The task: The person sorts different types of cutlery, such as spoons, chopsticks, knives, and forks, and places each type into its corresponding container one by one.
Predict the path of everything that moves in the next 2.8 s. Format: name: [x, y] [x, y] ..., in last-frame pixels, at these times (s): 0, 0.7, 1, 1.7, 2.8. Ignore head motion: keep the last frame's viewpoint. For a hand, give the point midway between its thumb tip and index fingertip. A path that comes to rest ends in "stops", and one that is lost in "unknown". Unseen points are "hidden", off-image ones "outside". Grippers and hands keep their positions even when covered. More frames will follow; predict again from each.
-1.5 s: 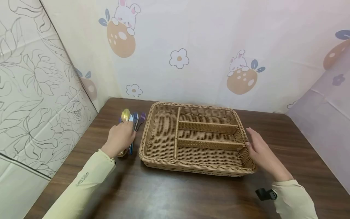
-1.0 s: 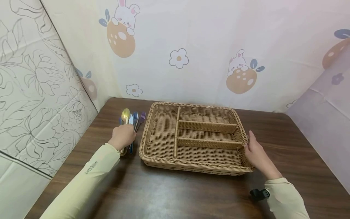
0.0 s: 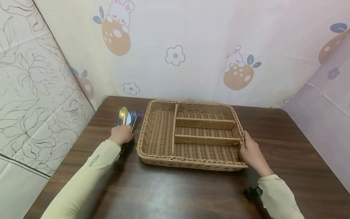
metal chopstick: [132, 131] [128, 127] [128, 118] [154, 106] [192, 104]
left hand: [134, 136] [130, 127] [132, 120] [154, 110] [189, 105]

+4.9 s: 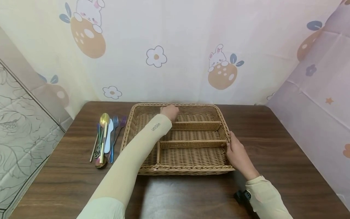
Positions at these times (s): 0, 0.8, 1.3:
left hand: [180, 117] [180, 115] [173, 106]

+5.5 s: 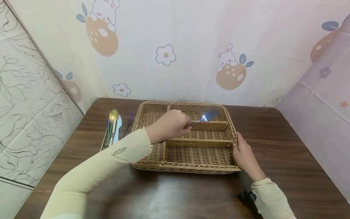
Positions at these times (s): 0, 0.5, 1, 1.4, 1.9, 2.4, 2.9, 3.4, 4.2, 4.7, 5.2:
blue metallic fork: [189, 125] [199, 133] [198, 141] [200, 148] [199, 151] [196, 153] stops
left hand: [191, 128] [202, 136] [201, 142] [203, 149] [204, 151] [205, 152] [206, 154] [205, 153] [151, 123] [118, 126] [105, 132]

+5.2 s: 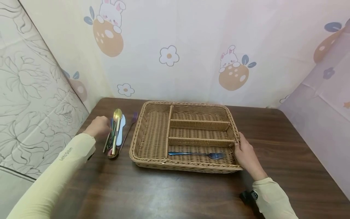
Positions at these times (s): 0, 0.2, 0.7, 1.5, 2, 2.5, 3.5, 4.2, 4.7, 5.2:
iridescent spoon: [112, 137] [112, 137] [112, 136] [111, 130] [108, 130] [105, 127] [110, 112] [132, 104] [149, 105] [164, 106]
left hand: [110, 131] [112, 133] [115, 134] [114, 130] [111, 128] [109, 125] [114, 111] [137, 104] [152, 107] [167, 110]

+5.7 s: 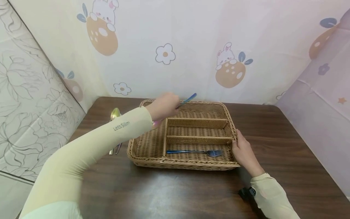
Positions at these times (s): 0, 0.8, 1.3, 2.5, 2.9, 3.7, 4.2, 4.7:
iridescent spoon: [175, 108] [196, 115] [196, 124] [195, 134] stops
left hand: [180, 112] [204, 117] [206, 126] [206, 133] [206, 134] [191, 120] [136, 114] [111, 123]

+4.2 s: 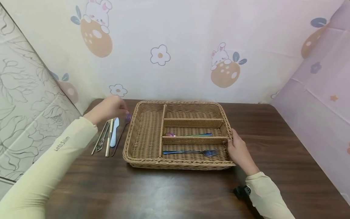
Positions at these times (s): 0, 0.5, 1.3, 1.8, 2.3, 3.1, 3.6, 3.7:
metal chopstick: [100, 137] [100, 137] [97, 137] [97, 136] [88, 129] [105, 113] [130, 104] hidden
left hand: [131, 114] [107, 124] [102, 137] [101, 136] [94, 129] [112, 111] [140, 105] unknown

